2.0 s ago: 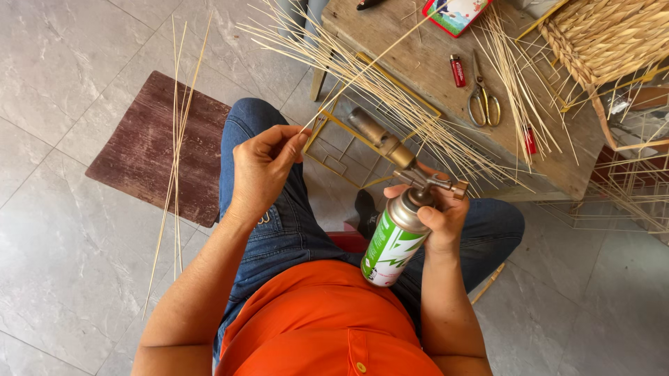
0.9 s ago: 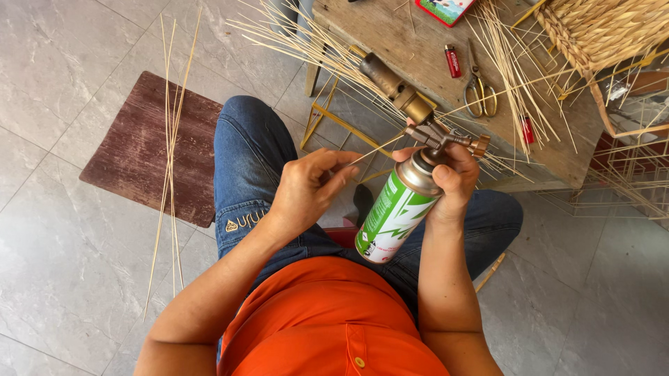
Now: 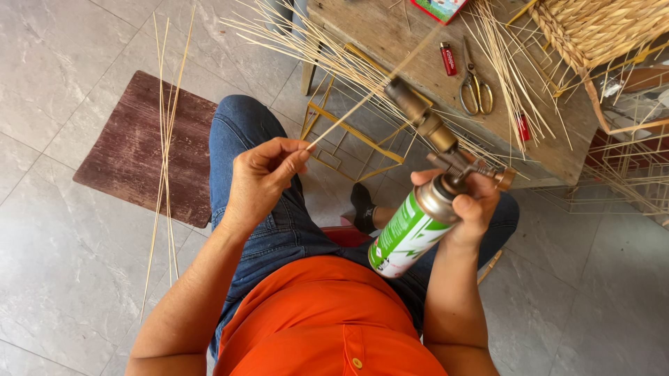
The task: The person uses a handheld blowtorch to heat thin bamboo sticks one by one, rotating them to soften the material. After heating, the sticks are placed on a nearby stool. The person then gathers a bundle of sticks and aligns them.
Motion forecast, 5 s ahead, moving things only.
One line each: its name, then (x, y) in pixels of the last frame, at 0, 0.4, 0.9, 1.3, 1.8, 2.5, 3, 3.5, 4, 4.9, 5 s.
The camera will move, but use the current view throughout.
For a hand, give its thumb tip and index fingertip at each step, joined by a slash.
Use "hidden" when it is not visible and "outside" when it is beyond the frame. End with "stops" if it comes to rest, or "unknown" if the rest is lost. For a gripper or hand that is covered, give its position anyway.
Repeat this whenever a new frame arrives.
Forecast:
blowtorch with green and white gas canister: (433, 204) (419, 210) (445, 180) (400, 179) (436, 173) (443, 211) (445, 208) (430, 216) (450, 206) (419, 202) (426, 194)
thin bamboo stick: (358, 106) (345, 94) (360, 105) (407, 121) (387, 126) (345, 83) (348, 90) (334, 71) (329, 61) (314, 90) (319, 88)
left hand: (305, 153)/(309, 149) (296, 147)/(299, 139) (308, 157)/(309, 152) (338, 176)/(344, 162) (323, 171)/(324, 163) (303, 143)/(302, 127) (303, 149)/(304, 134) (294, 141)/(303, 134) (295, 147)/(306, 144) (274, 160)/(285, 161) (277, 160)/(287, 161)
right hand: (461, 197)/(447, 156) (438, 208)/(431, 159) (481, 175)/(464, 129) (420, 168)/(403, 139) (469, 162)/(454, 130) (464, 202)/(454, 170) (464, 197)/(457, 156) (451, 208)/(451, 158) (467, 190)/(462, 145) (440, 197)/(440, 152) (449, 190)/(445, 148)

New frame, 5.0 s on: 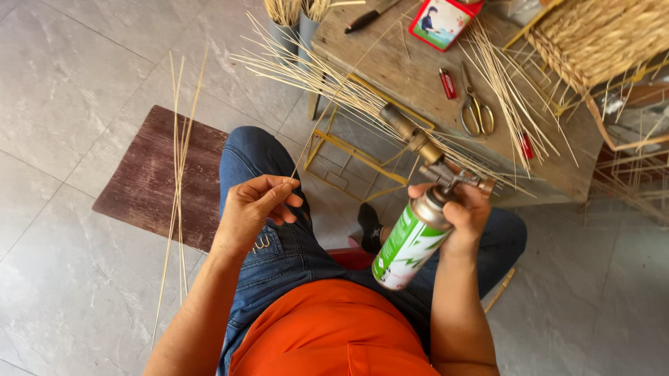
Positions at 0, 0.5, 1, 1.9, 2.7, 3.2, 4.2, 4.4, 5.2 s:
blowtorch with green and white gas canister: (430, 211) (511, 218) (504, 225) (470, 227) (459, 228) (456, 223) (420, 230) (445, 211) (464, 203)
thin bamboo stick: (324, 115) (345, 110) (359, 107) hidden hidden hidden hidden hidden hidden
thin bamboo stick: hidden hidden hidden (186, 161) (178, 161) (162, 146) (321, 123) (323, 128) (329, 133)
left hand: (286, 183)/(296, 184) (271, 137)/(276, 138) (285, 78)/(284, 78) (184, 179)/(174, 184) (187, 184)/(178, 191) (167, 190)/(168, 194) (273, 202)/(271, 201) (272, 208)/(270, 206) (272, 213)/(271, 210)
right hand: (451, 207)/(446, 167) (545, 215)/(533, 176) (533, 221)/(522, 186) (496, 219)/(483, 179) (483, 220)/(470, 180) (480, 216)/(467, 177) (433, 226)/(424, 179) (471, 207)/(459, 162) (492, 197)/(470, 154)

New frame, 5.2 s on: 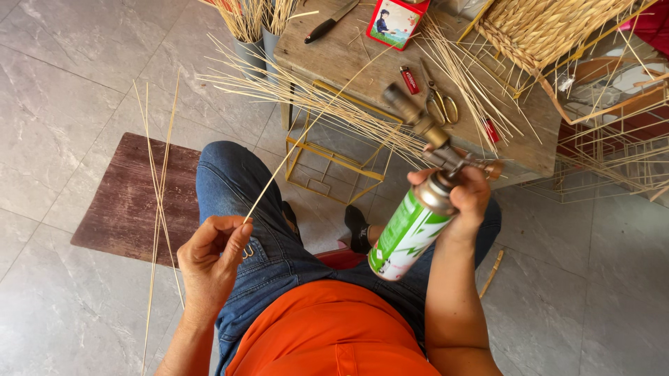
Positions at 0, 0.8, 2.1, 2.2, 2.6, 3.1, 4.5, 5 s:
blowtorch with green and white gas canister: (433, 198) (456, 172) (412, 216) (424, 207) (377, 236) (389, 205) (419, 208) (383, 205)
thin bamboo stick: (297, 143) (296, 141) (304, 138) (308, 139) (361, 159) (370, 177) (326, 151) (363, 163)
left hand: (248, 227)/(247, 224) (248, 225)/(247, 222) (260, 209)/(258, 209) (265, 210)/(262, 209) (314, 215)/(309, 216) (312, 226)/(312, 219) (298, 185)/(295, 182) (334, 190)/(332, 181)
right hand: (457, 190)/(435, 150) (483, 161)/(472, 129) (433, 210)/(420, 165) (449, 203)/(437, 158) (392, 229)/(371, 183) (406, 198)/(394, 156) (447, 200)/(433, 150) (397, 196)/(383, 151)

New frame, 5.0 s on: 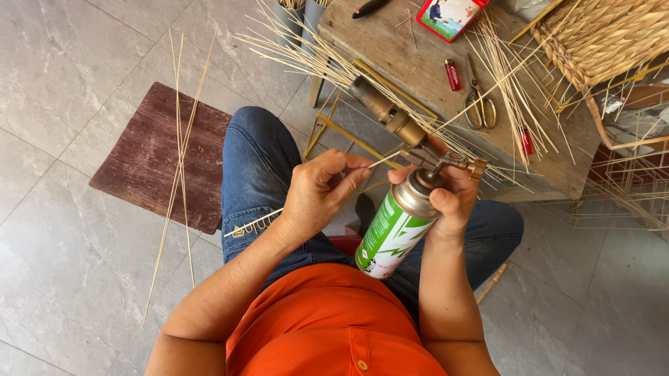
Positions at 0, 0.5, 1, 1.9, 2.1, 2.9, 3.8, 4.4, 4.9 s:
blowtorch with green and white gas canister: (415, 197) (450, 186) (431, 227) (407, 212) (401, 197) (424, 221) (413, 206) (432, 179) (413, 225)
thin bamboo stick: (401, 151) (415, 146) (359, 105) (409, 127) (414, 136) (352, 106) (401, 137) (408, 140) (361, 89)
left hand: (367, 175)/(366, 165) (325, 177)/(326, 172) (308, 144)/(307, 139) (343, 166)/(346, 158) (354, 175)/(356, 163) (310, 147)/(312, 140) (346, 174)/(348, 168) (332, 178)/(335, 170) (314, 134)/(317, 129)
right hand: (434, 191)/(423, 142) (474, 184)/(481, 132) (448, 222)/(448, 168) (424, 206)/(436, 137) (413, 189)/(420, 132) (442, 219)/(446, 164) (433, 201)/(439, 137) (457, 171)/(461, 115) (427, 221)/(430, 167)

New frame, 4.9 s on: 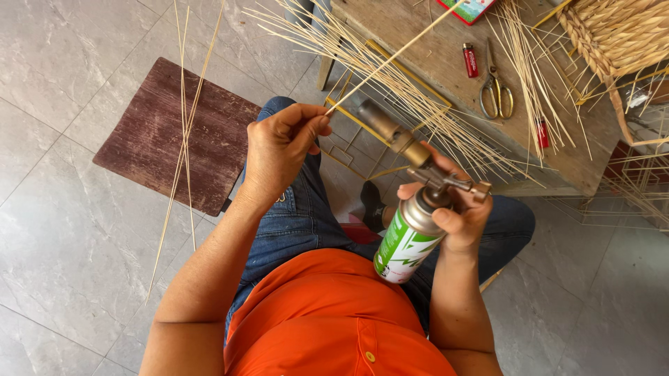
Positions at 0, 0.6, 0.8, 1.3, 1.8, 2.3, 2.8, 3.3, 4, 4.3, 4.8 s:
blowtorch with green and white gas canister: (421, 215) (440, 201) (446, 195) (499, 165) (539, 205) (526, 209) (514, 202) (521, 216) (489, 210) (491, 211) (502, 233)
thin bamboo stick: (374, 72) (378, 70) (383, 63) (384, 66) (403, 85) (366, 89) (362, 56) hidden hidden hidden hidden
thin bamboo stick: hidden hidden hidden hidden hidden hidden hidden hidden (208, 142) (206, 142) (190, 130)
left hand: (323, 118)/(327, 112) (317, 128)/(320, 119) (313, 131)/(318, 124) (301, 142)/(305, 134) (297, 126)/(299, 117) (276, 48)/(279, 48) (283, 5)/(279, 0) (240, 95)/(230, 81) (208, 158)/(204, 161) (204, 158)/(202, 161) (190, 160)/(189, 161)
right hand: (436, 211)/(442, 157) (463, 200)/(470, 143) (470, 192)/(477, 137) (538, 162)/(545, 107) (585, 209)/(602, 156) (564, 211)/(575, 166) (547, 200)/(551, 159) (555, 213)/(562, 164) (505, 199)/(501, 153) (510, 202)/(506, 153) (537, 232)/(535, 182)

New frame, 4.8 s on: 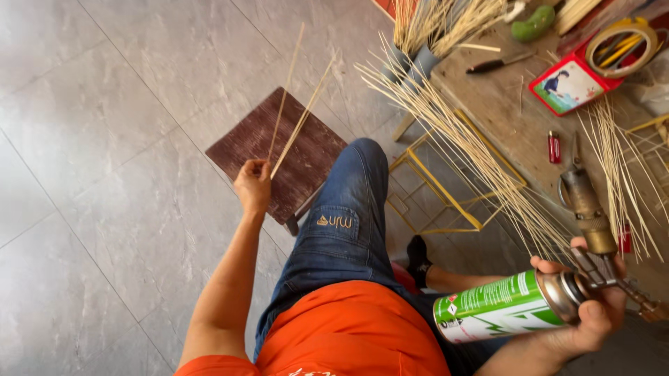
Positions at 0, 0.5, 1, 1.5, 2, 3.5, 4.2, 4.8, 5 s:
blowtorch with green and white gas canister: (555, 298) (538, 285) (501, 274) (551, 263) (555, 265) (550, 261) (516, 235) (487, 274) (495, 269)
thin bamboo stick: (274, 138) (309, 105) (443, 131) (463, 145) (460, 148) (463, 144) (480, 188) (445, 143) (445, 143)
left hand: (267, 162)/(264, 163) (276, 162)/(275, 161) (344, 189)/(344, 186) (344, 202)/(344, 196) (342, 204)/(342, 199) (389, 180)/(393, 173) (408, 201)/(413, 193) (403, 165)/(406, 160) (403, 167)/(405, 161)
right hand: (594, 304)/(598, 257) (574, 291)/(578, 238) (523, 283)/(539, 230) (586, 270)/(601, 223) (592, 272)/(601, 226) (595, 271)/(615, 209) (543, 236)/(555, 182) (507, 280)/(521, 228) (519, 274)/(532, 225)

